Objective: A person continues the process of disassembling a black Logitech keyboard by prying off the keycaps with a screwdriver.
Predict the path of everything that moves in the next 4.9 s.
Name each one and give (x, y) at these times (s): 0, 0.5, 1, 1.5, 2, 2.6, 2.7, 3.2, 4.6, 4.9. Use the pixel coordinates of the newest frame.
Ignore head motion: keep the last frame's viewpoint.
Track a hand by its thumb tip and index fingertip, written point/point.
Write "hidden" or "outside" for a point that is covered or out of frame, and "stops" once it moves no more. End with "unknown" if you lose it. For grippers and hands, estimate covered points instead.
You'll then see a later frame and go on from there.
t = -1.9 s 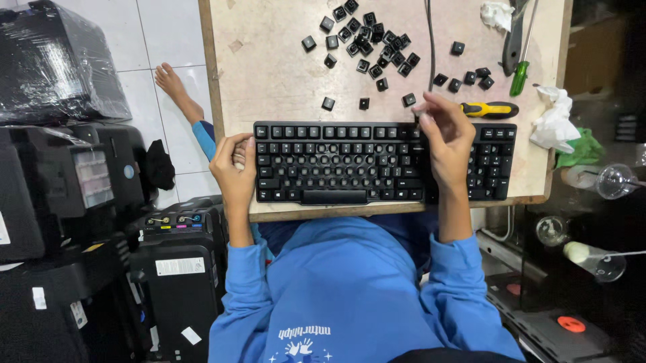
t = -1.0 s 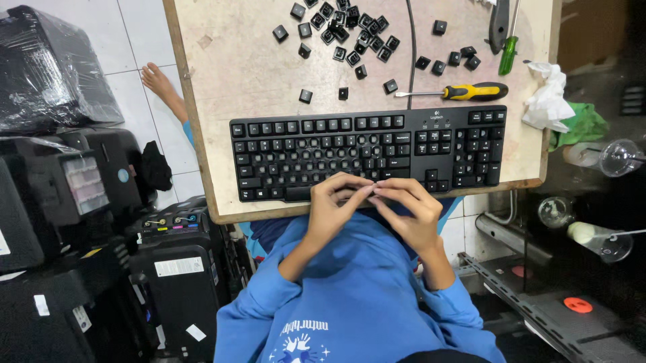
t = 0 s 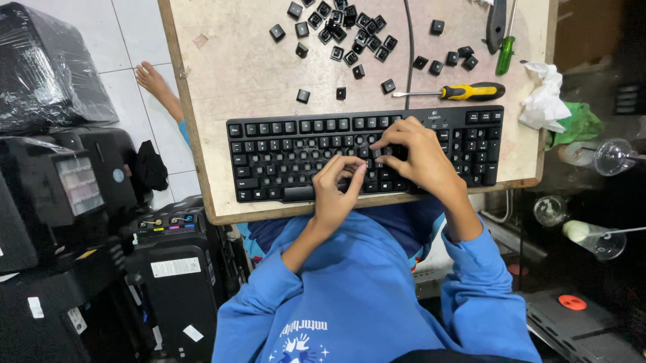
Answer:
black keycap: (350, 57) (350, 57) (350, 57) (350, 57) (350, 57) (357, 43) (356, 46) (345, 64) stops
black keycap: (337, 53) (337, 53) (337, 53) (337, 53) hidden hidden hidden (329, 60) stops
black keycap: hidden hidden hidden hidden (383, 51) (388, 52) (385, 54) (377, 60) stops
left hand: (362, 164)/(365, 164) (362, 163)/(364, 162) (362, 162)/(365, 161) (366, 168)/(368, 167) (344, 65)/(351, 62) (351, 63)/(355, 56) (350, 63)/(355, 60) (332, 62)/(334, 49) (327, 75)/(321, 68) (320, 128)/(318, 128)
right hand: (380, 159)/(379, 149) (380, 155)/(381, 147) (375, 155)/(379, 138) (399, 79)/(397, 75) (370, 58)/(382, 44) (383, 60)/(380, 48) (380, 63)/(376, 53) (387, 61)/(387, 57) (379, 72)/(382, 57) (372, 70)/(376, 60)

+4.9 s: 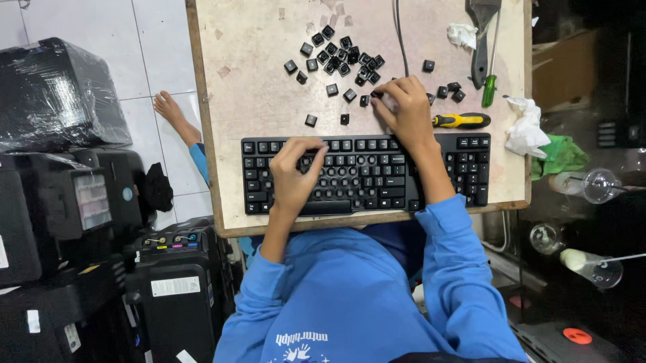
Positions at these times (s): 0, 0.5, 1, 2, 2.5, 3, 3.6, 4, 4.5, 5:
yellow and black screwdriver: (444, 121) (444, 121) (444, 121) (444, 121) (447, 118) (457, 115) (402, 219) (399, 218) (402, 209) (465, 175)
black keycap: (376, 171) (376, 171) (376, 171) (376, 171) (376, 171) (376, 171) (376, 171) (376, 171) (378, 168) (374, 184)
black keycap: (376, 95) (396, 155) (404, 177) (389, 116) (386, 109) stops
left hand: (326, 147)/(325, 146) (337, 174)/(337, 174) (337, 175)/(336, 176) (337, 175)/(336, 177) (340, 175)/(339, 177) (341, 175)/(338, 177) (367, 180)/(369, 179) (370, 178)/(375, 158) (374, 174)/(379, 166) (371, 190)/(376, 185)
right hand: (373, 99)/(377, 91) (394, 160)/(400, 133) (402, 180)/(422, 149) (378, 129)/(379, 102) (455, 134)/(455, 116) (467, 129)/(473, 113) (397, 238)/(404, 228) (395, 237)/(401, 230) (397, 227)/(404, 227) (463, 192)/(467, 185)

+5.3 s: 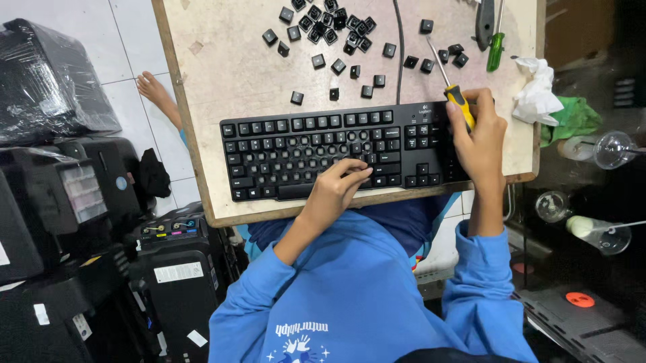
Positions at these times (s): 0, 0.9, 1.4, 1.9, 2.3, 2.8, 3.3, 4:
yellow and black screwdriver: (454, 94) (423, 73) stops
black keycap: (366, 91) (366, 91) (366, 91) (365, 92) (367, 103) (366, 147) (364, 147) hidden
black keycap: (389, 49) (375, 68) (367, 69) stops
left hand: (365, 176)/(370, 174) (368, 185)/(372, 174) (367, 183)/(369, 172) (363, 174)/(361, 179) (373, 189)/(367, 175) (367, 177)/(368, 179) (368, 183)/(366, 177) (375, 190)/(365, 179)
right hand: (452, 105)/(460, 98) (387, 72)/(383, 65) (373, 59)/(371, 55) (364, 99)/(366, 88) (370, 113)/(369, 100) (370, 149)/(367, 147) (369, 149)/(371, 147) (366, 62)/(358, 57)

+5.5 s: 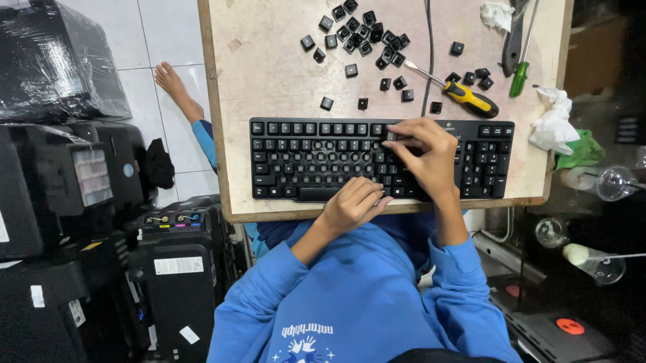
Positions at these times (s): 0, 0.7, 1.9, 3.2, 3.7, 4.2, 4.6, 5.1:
black keycap: (319, 54) (319, 54) (319, 54) (319, 54) (319, 54) (321, 84) (334, 168) (320, 168)
left hand: (391, 197)/(382, 195) (388, 191)/(383, 187) (370, 163)/(369, 151) (370, 162)/(370, 153) (369, 165)/(370, 157) (338, 173)/(338, 161) (334, 176)/(332, 158) (323, 175)/(323, 161)
right hand: (386, 141)/(389, 127) (395, 152)/(396, 140) (385, 152)/(390, 135) (389, 148)/(396, 134) (347, 49)/(332, 44) (318, 95)/(320, 90) (331, 170)/(343, 157) (320, 173)/(316, 158)

